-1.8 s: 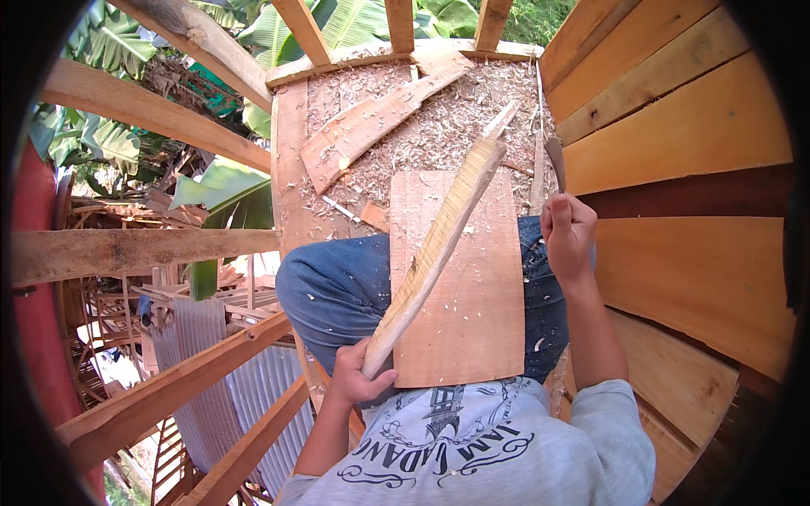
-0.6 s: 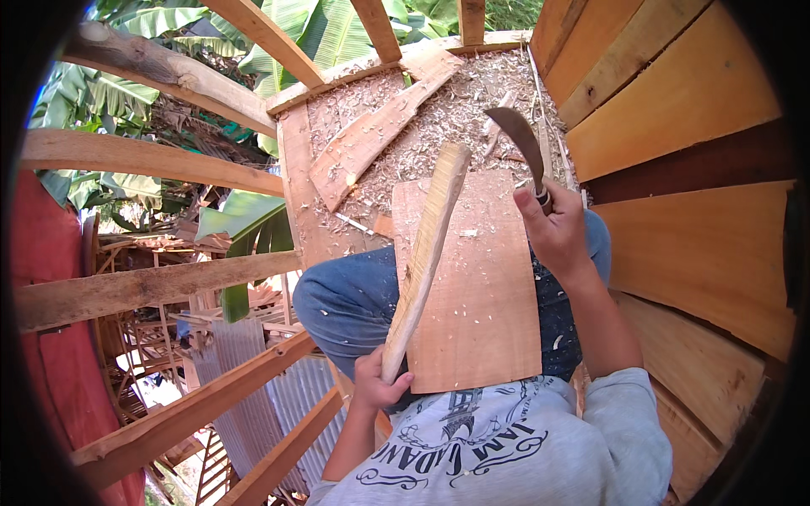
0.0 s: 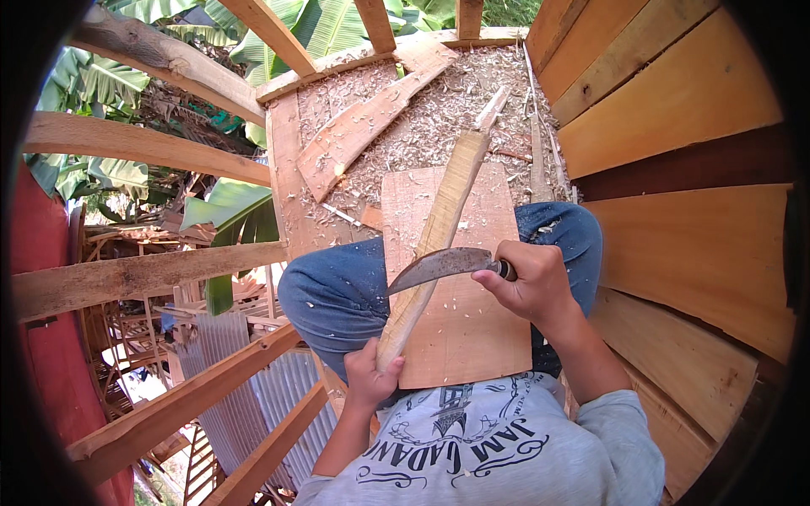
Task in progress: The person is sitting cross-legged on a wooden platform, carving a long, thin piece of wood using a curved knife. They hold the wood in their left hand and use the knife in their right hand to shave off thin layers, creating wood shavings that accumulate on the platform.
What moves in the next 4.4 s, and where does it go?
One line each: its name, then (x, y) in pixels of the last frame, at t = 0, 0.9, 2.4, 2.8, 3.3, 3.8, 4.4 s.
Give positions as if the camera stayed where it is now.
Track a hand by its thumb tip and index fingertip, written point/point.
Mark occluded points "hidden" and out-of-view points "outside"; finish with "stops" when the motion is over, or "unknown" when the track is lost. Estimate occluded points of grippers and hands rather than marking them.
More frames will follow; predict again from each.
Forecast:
long wooden stick: (434, 243) (449, 256) (435, 255) (434, 266) (420, 275) stops
curved knife: (453, 262) (482, 228) (489, 228) (451, 279) (454, 259) (435, 309) (506, 236)
left hand: (405, 357)/(389, 350) (413, 352)/(394, 351) (385, 368)/(379, 364) (394, 410)/(389, 411) (395, 416)/(395, 413) (397, 419)/(394, 413) (396, 427)/(391, 422)
right hand: (469, 277)/(507, 272) (492, 244)/(542, 252) (490, 244)/(523, 261) (465, 294)/(519, 289) (471, 276)/(528, 268) (459, 308)/(504, 299) (526, 251)/(541, 258)

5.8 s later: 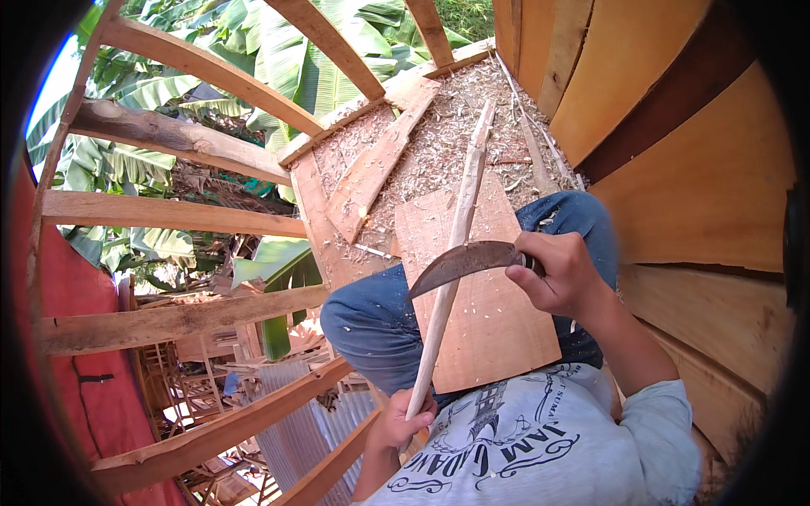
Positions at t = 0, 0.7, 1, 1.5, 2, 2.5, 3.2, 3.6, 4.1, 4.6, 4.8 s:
long wooden stick: (447, 286) (454, 282) (457, 294) (459, 286) (462, 292) (435, 274) (459, 313) (469, 315) (480, 319) stops
curved knife: (473, 257) (460, 302) (472, 276) (478, 250) (539, 138) (509, 215) (488, 272) (479, 269) (471, 278) (523, 152) (556, 150)
left hand: (433, 417)/(427, 412) (433, 409)/(428, 401) (435, 413)/(429, 407) (437, 414)/(430, 406) (432, 421)/(424, 417) (428, 394)/(426, 388) (419, 397)/(426, 415) (423, 398)/(434, 414) stops
right hand: (504, 274)/(523, 262) (486, 307)/(505, 287) (498, 286)/(518, 272) (493, 286)/(509, 271) (537, 181)/(539, 201) (518, 250)/(525, 251) (503, 291)/(525, 287) (495, 275)/(523, 273) (487, 283)/(519, 277) (533, 177)/(571, 197) (563, 170)/(602, 198)

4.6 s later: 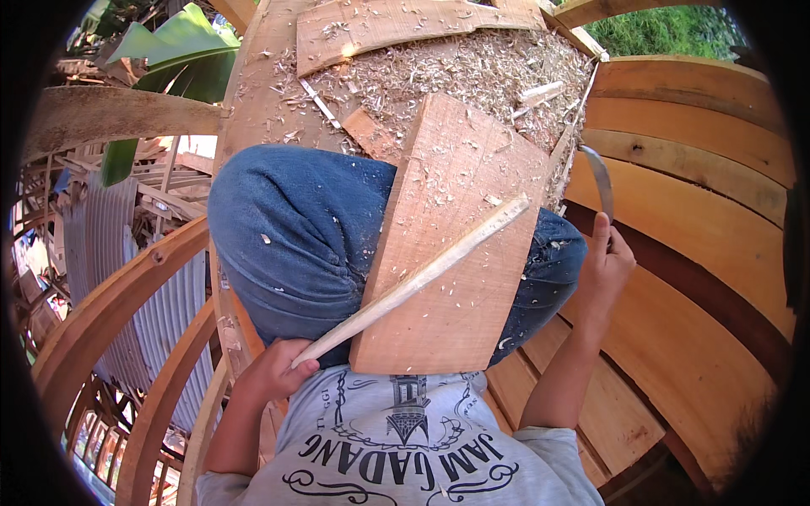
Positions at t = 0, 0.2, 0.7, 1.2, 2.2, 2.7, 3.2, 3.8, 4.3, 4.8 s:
long wooden stick: (413, 283) (414, 277) (409, 269) (412, 270) (407, 267) (422, 288) (417, 273) (410, 276) (384, 257) (346, 245)
curved knife: (602, 185) (629, 219) (479, 241) (556, 241) (493, 228) (556, 217) (499, 228) (619, 191) (582, 145) (541, 118)
left hand: (317, 361)/(305, 368) (317, 360)/(305, 369) (316, 356)/(304, 367) (316, 355)/(304, 367) (314, 354)/(305, 368) (319, 362)/(307, 369) (323, 359)/(309, 365) (320, 359)/(307, 364) (312, 352)/(306, 363) (303, 342)/(303, 356)
right hand: (597, 215)/(598, 253) (627, 243)/(620, 281) (494, 265)/(523, 279) (543, 274)/(556, 297) (496, 263)/(525, 284) (549, 245)/(552, 269) (515, 248)/(544, 270) (614, 213)/(605, 247) (568, 170)/(569, 193) (535, 141)/(525, 154)

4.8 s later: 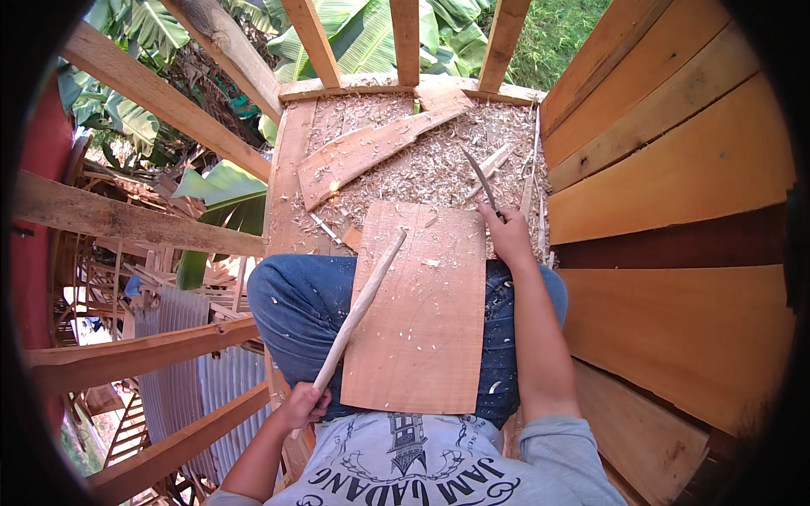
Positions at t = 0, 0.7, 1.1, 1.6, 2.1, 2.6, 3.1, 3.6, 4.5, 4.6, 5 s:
long wooden stick: (351, 321) (335, 323) (334, 337) (355, 310) (374, 297) (360, 293) (452, 289) (491, 284) (460, 291) (475, 301) (488, 329)
curved knife: (485, 185) (527, 178) (566, 187) (537, 185) (533, 185) (541, 192) (573, 220) (498, 291) (492, 317) (447, 364) (596, 256)
left hand: (315, 387)/(323, 408) (316, 388)/(323, 401) (317, 412)/(325, 421) (325, 387)/(330, 406) (324, 381)/(338, 404) (342, 375)/(355, 374) (427, 356)/(439, 355) (443, 371)/(440, 361) (429, 384)/(425, 374) (435, 389)/(429, 375) (436, 406)/(427, 384)
right hand: (484, 206)/(488, 221) (500, 209)/(502, 221) (521, 216)/(516, 228) (506, 215)/(510, 222) (507, 216)/(507, 213) (516, 220)/(509, 216) (541, 230)/(525, 227) (497, 305)/(521, 308) (481, 335)/(519, 340) (445, 368)/(495, 360) (575, 277)/(581, 306)

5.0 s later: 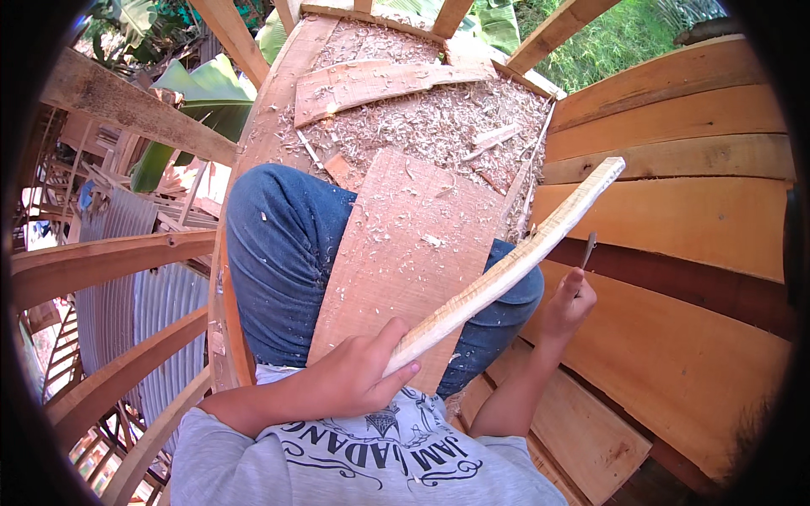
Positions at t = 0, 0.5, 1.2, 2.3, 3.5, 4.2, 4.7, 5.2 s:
long wooden stick: (481, 293) (478, 282) (485, 266) (455, 258) (438, 256) (449, 282) (428, 270) (428, 265)
curved knife: (589, 253) (496, 281) (435, 327) (523, 290) (493, 241) (458, 290) (461, 252) (463, 243)
left hand: (414, 363)/(406, 338) (417, 365)/(408, 341) (409, 365)/(410, 345) (396, 348)/(382, 314) (378, 361)/(387, 315) (379, 373)/(396, 325) (369, 371)/(389, 324) (369, 378)/(389, 330)
right hand: (569, 266)/(558, 295) (490, 293)/(521, 299) (448, 327)/(488, 324) (497, 292)/(508, 296) (484, 301)/(504, 282) (484, 309)/(497, 292) (471, 307)/(476, 287) (477, 302)/(479, 283)

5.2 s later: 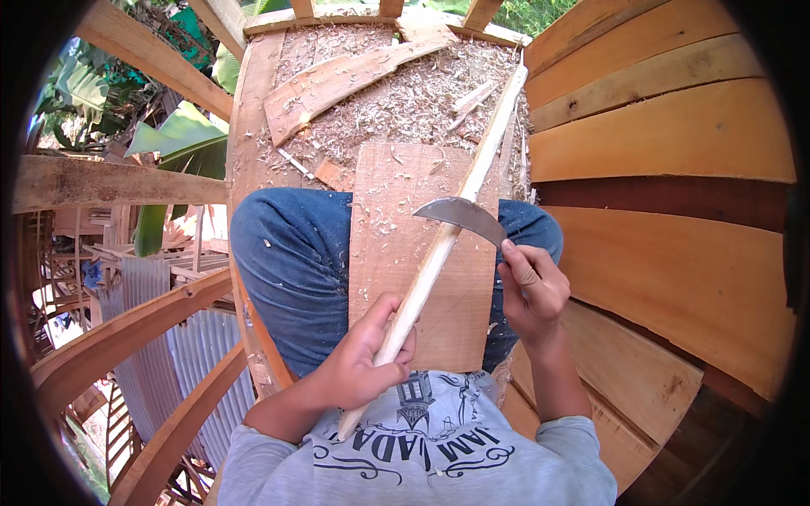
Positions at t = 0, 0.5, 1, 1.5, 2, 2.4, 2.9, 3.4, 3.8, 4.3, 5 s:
long wooden stick: (440, 248) (439, 250) (441, 246) (451, 245) (459, 243) (441, 218) (441, 221) (444, 221) (461, 229) (453, 218) (457, 224)
curved knife: (470, 216) (469, 216) (471, 215) (437, 259) (410, 305) (477, 183) (482, 182) (486, 182) (465, 227) (465, 236) (452, 245)
left hand: (410, 375)/(418, 323) (407, 379)/(419, 325) (403, 380)/(415, 326) (406, 379)/(415, 332) (412, 378)/(425, 324) (401, 373)/(412, 319) (396, 375)/(408, 319) (399, 387)/(411, 328) (404, 390)/(422, 332) (402, 379)/(419, 318) (380, 385)/(401, 334)
right hand: (499, 271)/(495, 252) (490, 273)/(489, 254) (488, 276)/(481, 260) (488, 278)/(482, 265) (475, 292)/(470, 282) (498, 250)/(505, 229) (497, 255)/(505, 233) (496, 253)/(503, 233) (508, 250)/(524, 230) (486, 275)/(504, 256) (506, 250)/(523, 232)

